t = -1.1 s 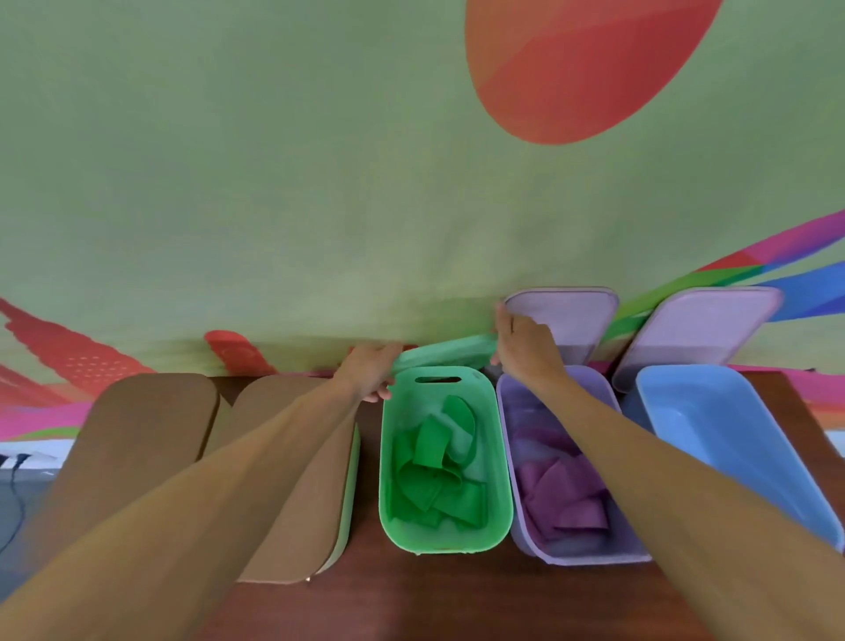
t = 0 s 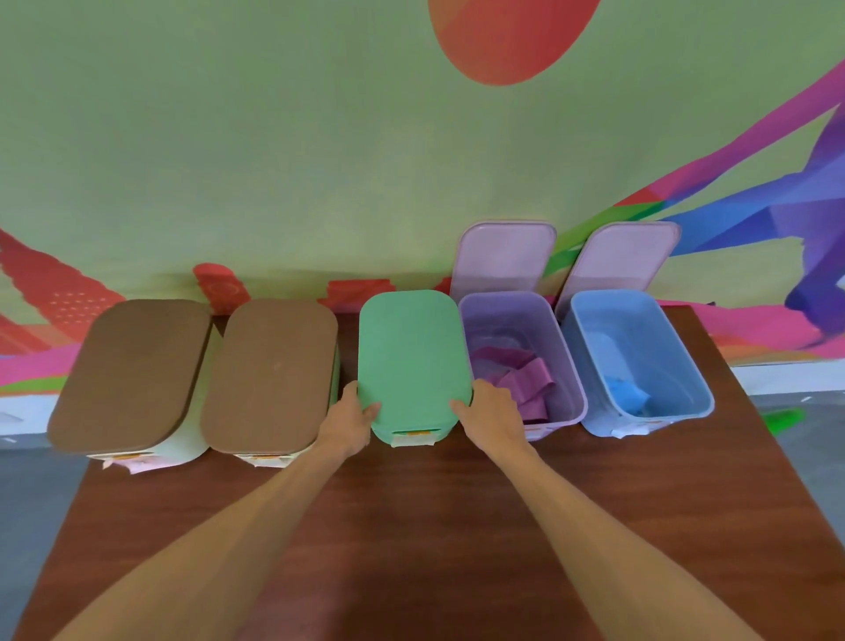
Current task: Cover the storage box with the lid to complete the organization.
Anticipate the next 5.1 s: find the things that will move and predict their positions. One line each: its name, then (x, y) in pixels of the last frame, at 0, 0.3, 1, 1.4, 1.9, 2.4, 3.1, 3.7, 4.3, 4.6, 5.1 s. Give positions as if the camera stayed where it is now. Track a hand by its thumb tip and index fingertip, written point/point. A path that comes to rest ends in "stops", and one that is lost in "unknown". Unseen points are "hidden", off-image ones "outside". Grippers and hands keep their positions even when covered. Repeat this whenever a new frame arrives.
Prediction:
pale pink plastic lid: (502, 262) (502, 262) (502, 262) (502, 262) (506, 261) (503, 266) (519, 299) (517, 358) (519, 361) (520, 362) (532, 361)
left hand: (377, 402)/(361, 385) (363, 414)/(349, 397) (371, 398)/(361, 377) (459, 300)/(441, 287) (486, 231)/(462, 218) (488, 231)/(469, 255) (515, 302)/(496, 304) (483, 399)/(468, 381) (478, 409)/(469, 382) (475, 410)/(474, 390) (504, 351)/(491, 344)
right hand: (456, 399)/(471, 395) (442, 415)/(453, 406) (474, 389)/(477, 398) (559, 314)/(559, 316) (562, 243)/(560, 225) (547, 215)/(552, 227) (569, 299)/(583, 300) (582, 394)/(570, 377) (576, 400)/(572, 382) (575, 401)/(571, 385) (615, 355)/(642, 376)

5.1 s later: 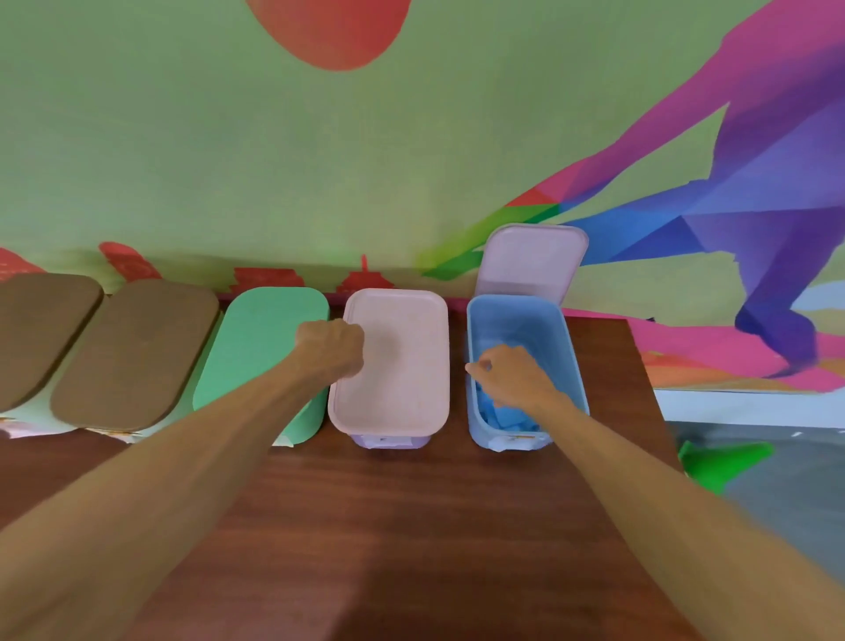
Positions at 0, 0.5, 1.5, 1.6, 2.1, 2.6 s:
pale pink plastic lid: (531, 266) (533, 267) (535, 307) (527, 319) (516, 365) (516, 368)
left hand: (348, 347)/(345, 340) (518, 258)/(502, 232) (515, 304)/(500, 300) (508, 333)/(488, 313) (479, 411)/(471, 396) (479, 416)/(471, 390)
right hand: (473, 361)/(492, 385) (585, 255)/(580, 253) (597, 304)/(597, 297) (590, 335)/(586, 335) (584, 403)/(581, 377) (583, 413)/(586, 388)

